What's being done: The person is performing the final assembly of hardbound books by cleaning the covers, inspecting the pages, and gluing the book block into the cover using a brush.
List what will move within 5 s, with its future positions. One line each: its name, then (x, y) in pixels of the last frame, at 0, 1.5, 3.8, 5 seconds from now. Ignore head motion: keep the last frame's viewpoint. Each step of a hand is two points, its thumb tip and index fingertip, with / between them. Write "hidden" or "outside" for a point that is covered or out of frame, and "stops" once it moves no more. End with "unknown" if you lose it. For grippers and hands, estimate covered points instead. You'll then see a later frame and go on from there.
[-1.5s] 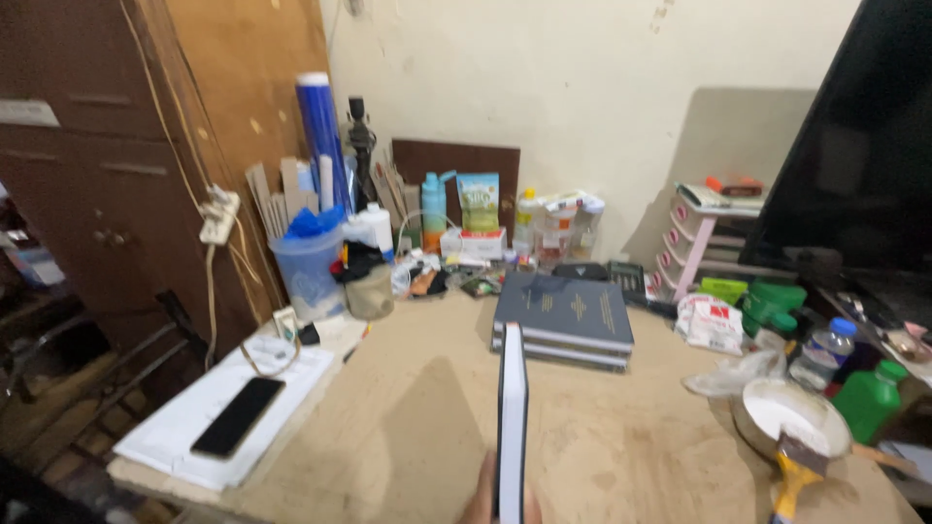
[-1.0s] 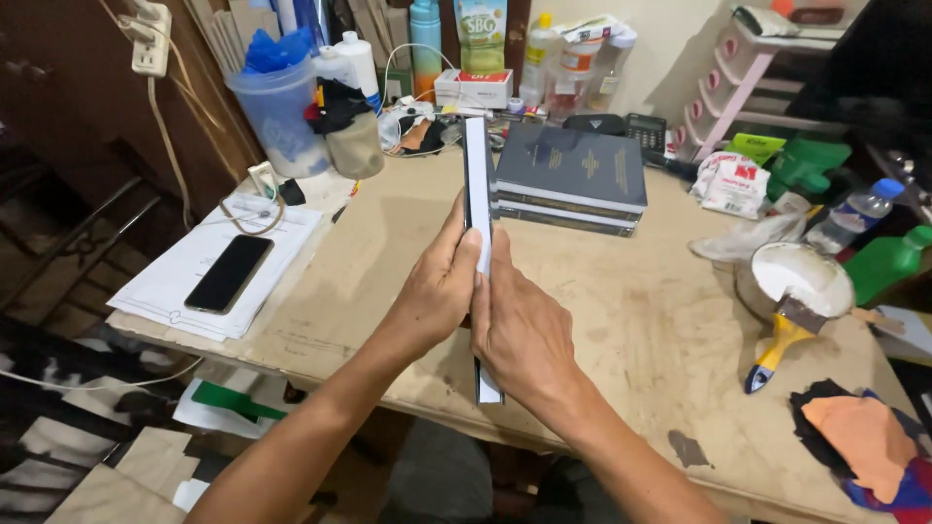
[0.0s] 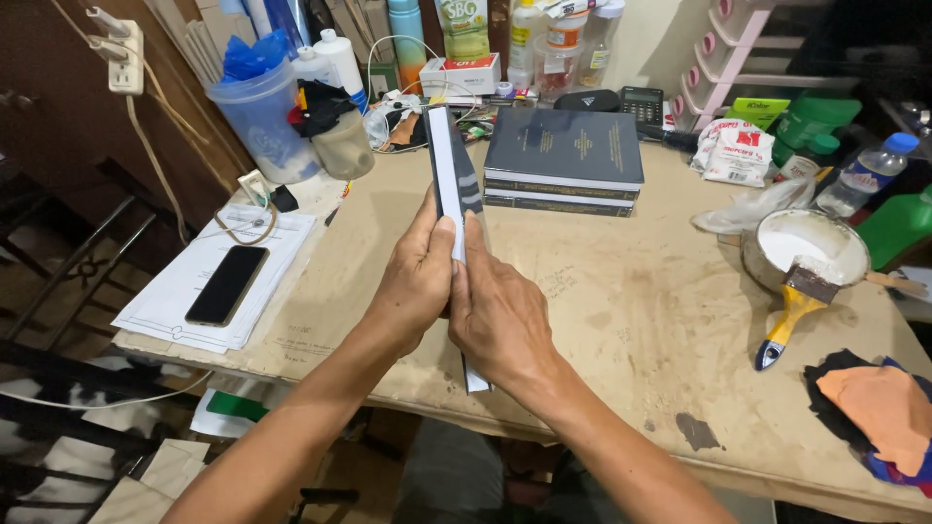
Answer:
navy hardbound book with white pages: (457, 245) (429, 254) (487, 291) (511, 279)
left hand: (444, 223)/(442, 169) (411, 235)/(411, 184) unknown
right hand: (458, 267)/(471, 219) (428, 272)/(443, 225) (486, 326)/(486, 273) (540, 235)/(531, 187)

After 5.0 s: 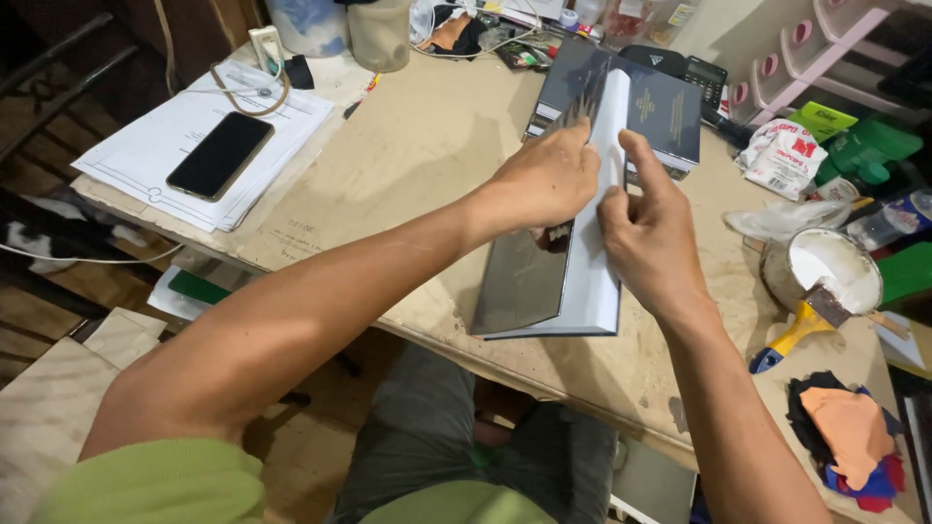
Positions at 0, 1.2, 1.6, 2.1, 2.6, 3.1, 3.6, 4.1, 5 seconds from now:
navy hardbound book with white pages: (571, 233) (491, 276) (493, 272) (498, 275) (497, 275) (497, 276) (500, 266) (499, 268) (493, 278)
left hand: (593, 148)/(585, 125) (339, 181)/(360, 174) (454, 350)/(469, 329) (469, 359)/(472, 352) (470, 359)/(472, 352) (470, 358)/(472, 351) (458, 357)/(469, 341) (465, 318)/(491, 313) (430, 273)/(458, 261)
right hand: (619, 192)/(622, 136) (652, 312)/(646, 285) (671, 318)/(656, 308) (639, 426)/(658, 391) (635, 425)/(647, 405) (634, 426)/(645, 407) (666, 408)/(664, 389) (677, 327)/(664, 322) (662, 288)/(633, 294)

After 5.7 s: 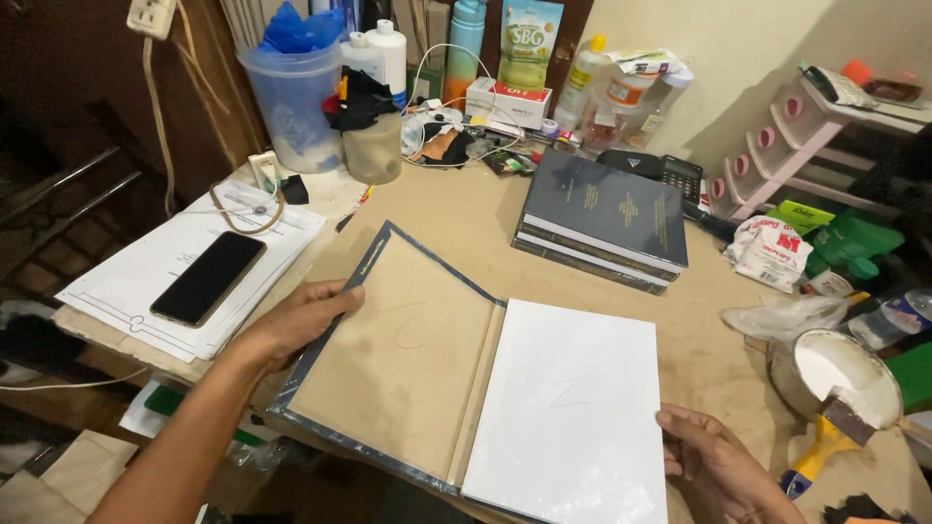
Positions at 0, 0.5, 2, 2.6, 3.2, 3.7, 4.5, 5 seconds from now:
navy hardbound book with white pages: (484, 393) (483, 394) (492, 328) (475, 368) (503, 296) (521, 281) (543, 330) (562, 358)
left hand: (364, 291)/(377, 301) (388, 291)/(411, 288) (447, 342)/(500, 373) (464, 421)/(456, 386) (497, 264)/(486, 209) (515, 252)/(496, 206) (529, 323)/(531, 257) unknown

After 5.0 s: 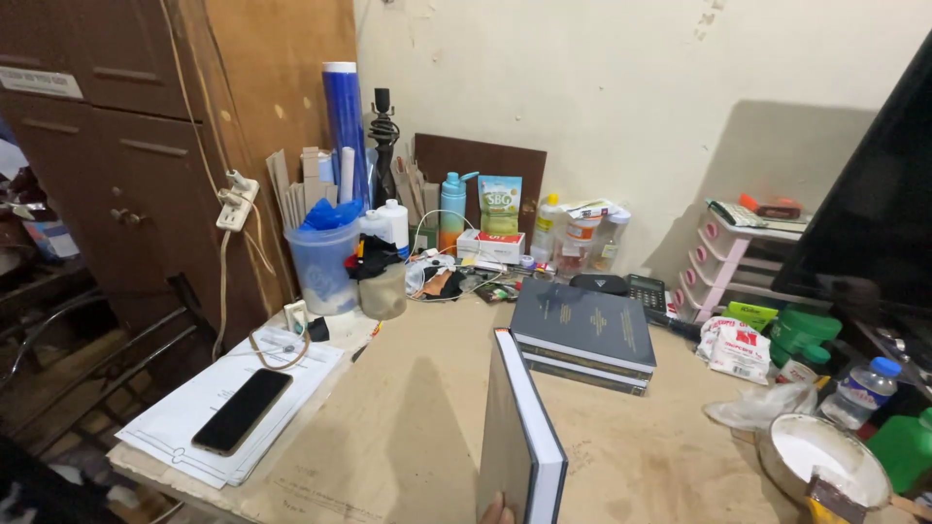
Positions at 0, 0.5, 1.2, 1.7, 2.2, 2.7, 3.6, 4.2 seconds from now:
navy hardbound book with white pages: (534, 432) (552, 455) (487, 500) (492, 503) (500, 504) stops

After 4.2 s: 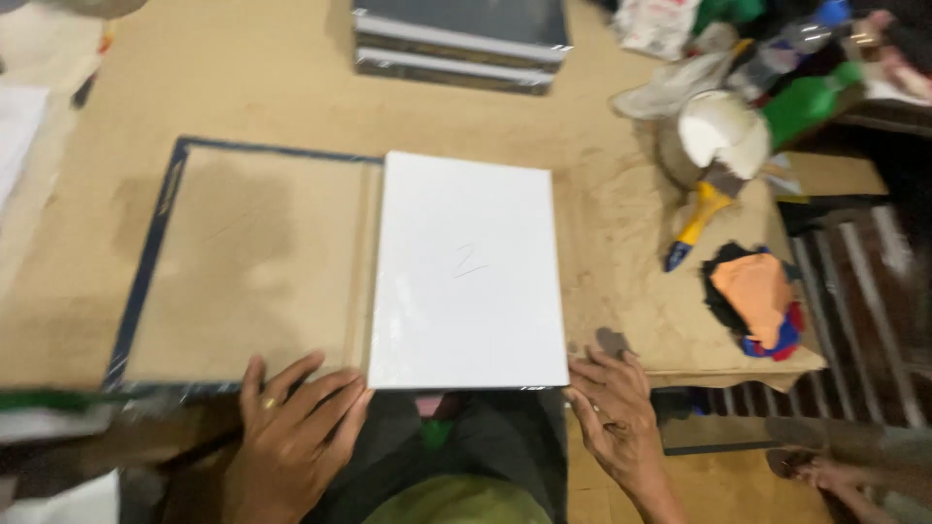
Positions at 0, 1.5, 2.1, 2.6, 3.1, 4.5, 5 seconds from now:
yellow-handled glue brush: (702, 211) (566, 258) (727, 231) (741, 230) stops
left hand: (362, 404)/(364, 395) (390, 330)/(378, 293) (373, 335)/(374, 284) (360, 319)/(364, 286) (368, 307)/(376, 287) (169, 245)/(112, 225) (152, 198)/(184, 210)
right hand: (573, 395)/(564, 376) (549, 258)/(542, 270) (733, 224)/(709, 221) (624, 366)/(608, 356) (626, 361)/(600, 355) (555, 253)/(547, 274) (558, 257)/(538, 260)

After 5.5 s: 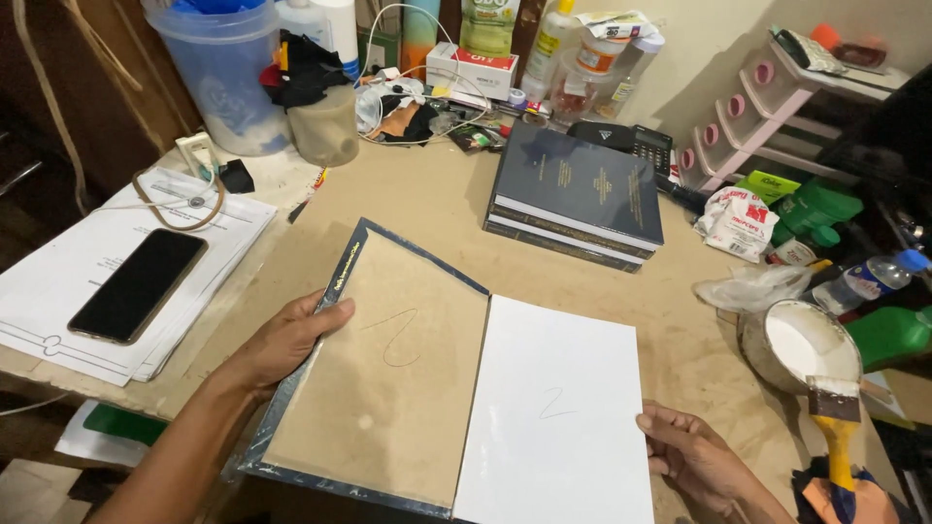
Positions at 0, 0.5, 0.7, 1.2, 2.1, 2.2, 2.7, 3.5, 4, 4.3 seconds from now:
left hand: (352, 301)/(365, 308) (338, 302)/(344, 314) (330, 317)/(355, 315) (347, 317)/(368, 310) (344, 317)/(355, 307) (340, 323)/(351, 312) (451, 407)/(455, 408) (469, 430)/(469, 413) (464, 432)/(467, 410) (459, 432)/(468, 414)
right hand: (638, 420)/(627, 420) (635, 420)/(624, 423) (637, 420)/(623, 418) (644, 425)/(617, 412) (648, 423)/(624, 410) (644, 420)/(615, 405) (642, 418)/(623, 419) (648, 418)/(625, 411) (648, 419)/(628, 416) (648, 414)/(642, 427)

